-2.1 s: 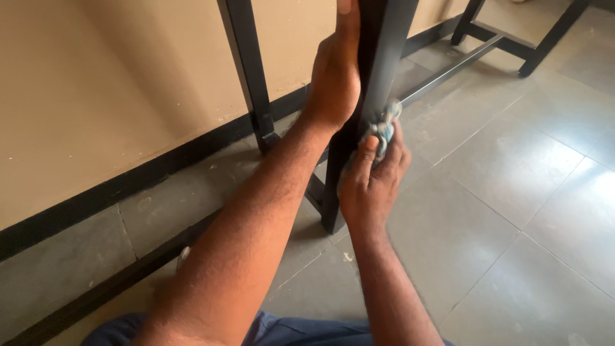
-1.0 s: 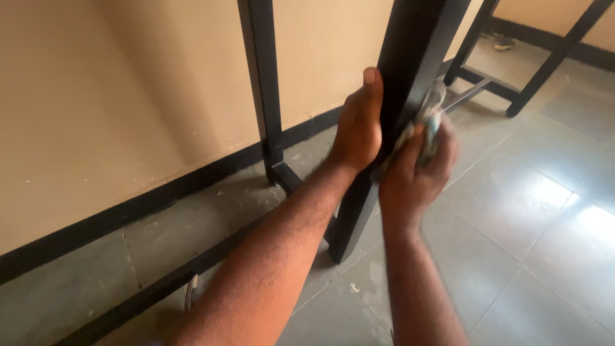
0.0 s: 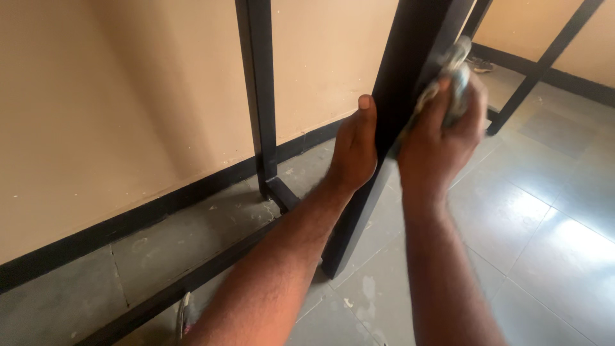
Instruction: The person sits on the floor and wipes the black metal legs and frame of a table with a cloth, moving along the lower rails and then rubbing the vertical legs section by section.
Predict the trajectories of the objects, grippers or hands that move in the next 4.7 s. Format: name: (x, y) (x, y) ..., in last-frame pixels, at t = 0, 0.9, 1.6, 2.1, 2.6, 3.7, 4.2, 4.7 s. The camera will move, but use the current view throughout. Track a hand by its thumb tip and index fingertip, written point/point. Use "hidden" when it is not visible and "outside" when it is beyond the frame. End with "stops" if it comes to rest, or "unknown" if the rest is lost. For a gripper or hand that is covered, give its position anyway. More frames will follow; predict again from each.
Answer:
blue and white checked cloth: (450, 82) (447, 13) (413, 107) (398, 154) (397, 47) (370, 198) (346, 247) (311, 240)
left hand: (363, 100)/(385, 128) (361, 104)/(382, 137) (362, 117)/(391, 125) (332, 263)/(333, 228) (330, 270)/(335, 237) (322, 262)/(331, 233) (318, 261)/(325, 246) (300, 238)/(302, 227)
right hand: (445, 91)/(454, 73) (445, 24)/outside (387, 123)/(395, 99) (377, 168)/(376, 144) (402, 71)/(377, 39) (345, 201)/(364, 190) (328, 249)/(353, 241) (329, 254)/(336, 244)

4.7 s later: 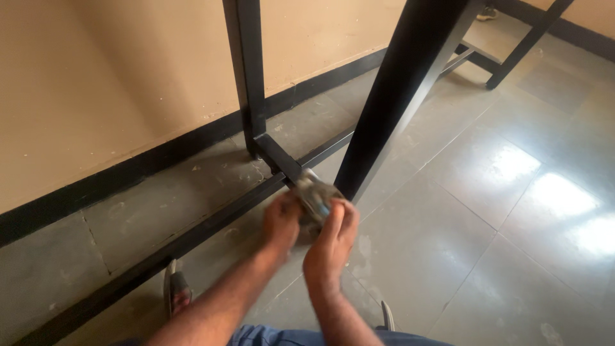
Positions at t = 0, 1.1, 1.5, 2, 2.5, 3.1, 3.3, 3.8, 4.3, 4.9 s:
blue and white checked cloth: (315, 200) (322, 191) (323, 193) (318, 193) (311, 211) (376, 177) (367, 177) (347, 167) (385, 99) (346, 141)
left hand: (302, 197)/(303, 186) (309, 184)/(319, 179) (321, 193)/(314, 188) (315, 189)/(312, 173) (302, 188)/(315, 179) (407, 20)/outside outside outside outside outside
right hand: (339, 214)/(342, 203) (379, 178)/(357, 175) (378, 177)/(355, 169) (375, 174)/(356, 171) (368, 165)/(350, 156) (409, 150)/(409, 137) (419, 154)/(408, 149) (354, 167)/(373, 149) (397, 104)/(402, 75) (390, 117)/(376, 106)

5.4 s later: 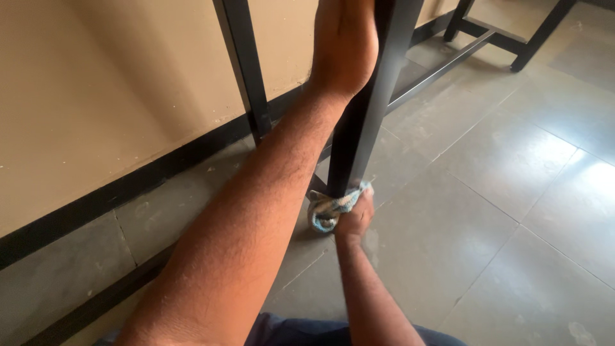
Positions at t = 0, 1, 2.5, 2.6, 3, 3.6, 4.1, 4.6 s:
blue and white checked cloth: (333, 207) (385, 81) hidden outside outside outside (379, 15) (367, 117)
left hand: outside/(367, 13) outside outside/(388, 0) outside/(389, 4) outside outside (354, 83)/(372, 66) (323, 160)/(335, 127)
right hand: (368, 192)/(354, 183) (410, 64)/(393, 65) unknown

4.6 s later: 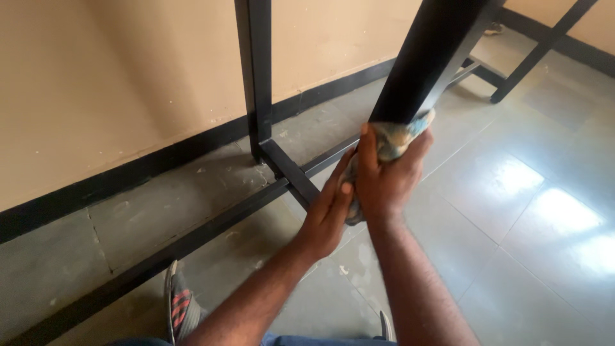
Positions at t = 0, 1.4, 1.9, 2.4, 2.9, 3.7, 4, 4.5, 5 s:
blue and white checked cloth: (389, 144) (335, 209) (369, 178) (304, 192) (292, 182) (292, 178) (296, 189) (316, 214) (324, 227)
left hand: (346, 185)/(354, 150) (313, 176)/(313, 178) (362, 147)/(352, 127) (308, 166)/(297, 162) (295, 148)/(280, 136) (279, 149)/(270, 139) (293, 161)/(290, 154) (329, 188)/(326, 179) (332, 202)/(332, 194)
right hand: (368, 131)/(415, 119) (363, 188)/(340, 192) (432, 165)/(392, 152) (377, 180)/(385, 163) (381, 186)/(398, 170) (380, 181)/(389, 166) (379, 180)/(380, 168) (378, 178)/(381, 167) (377, 177)/(380, 161)

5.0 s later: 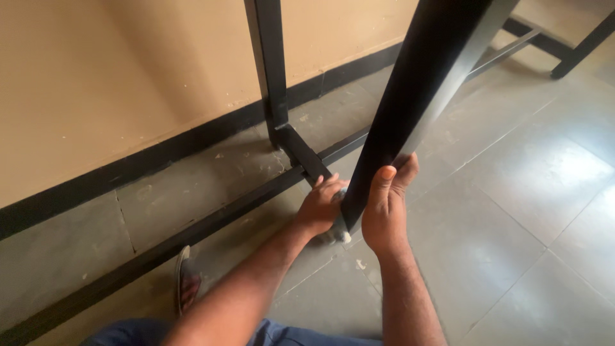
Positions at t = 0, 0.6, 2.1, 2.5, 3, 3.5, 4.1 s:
blue and white checked cloth: (338, 219) (435, 59) (427, 156) (413, 171) (431, 143) (440, 98) outside
left hand: (347, 193)/(348, 184) (460, 36)/outside outside/(458, 65) outside/(453, 69) outside/(434, 70) (400, 4)/(438, 66) (397, 1)/(459, 47)
right hand: (388, 170)/(396, 151) (387, 174)/(400, 142) (404, 166)/(467, 135) (404, 170)/(433, 144) (414, 145)/(473, 121) (455, 101)/(492, 53) outside

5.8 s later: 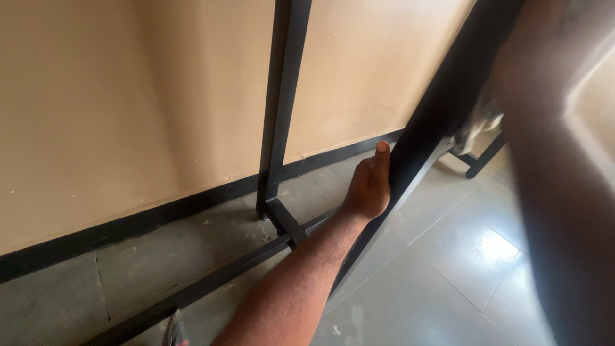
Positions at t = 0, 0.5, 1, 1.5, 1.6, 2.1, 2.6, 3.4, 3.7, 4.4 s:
blue and white checked cloth: hidden (440, 119) (428, 134) (361, 226) (343, 252) (338, 252) (338, 276) (279, 225) (284, 244) (286, 252)
left hand: (381, 145)/(395, 180) (379, 144)/(394, 175) (379, 158)/(401, 170) (323, 256)/(339, 245) (317, 262)/(338, 258) (306, 258)/(317, 251) (282, 259)/(293, 263) (279, 265)/(293, 268) (277, 272)/(296, 271) (273, 268)/(289, 274)

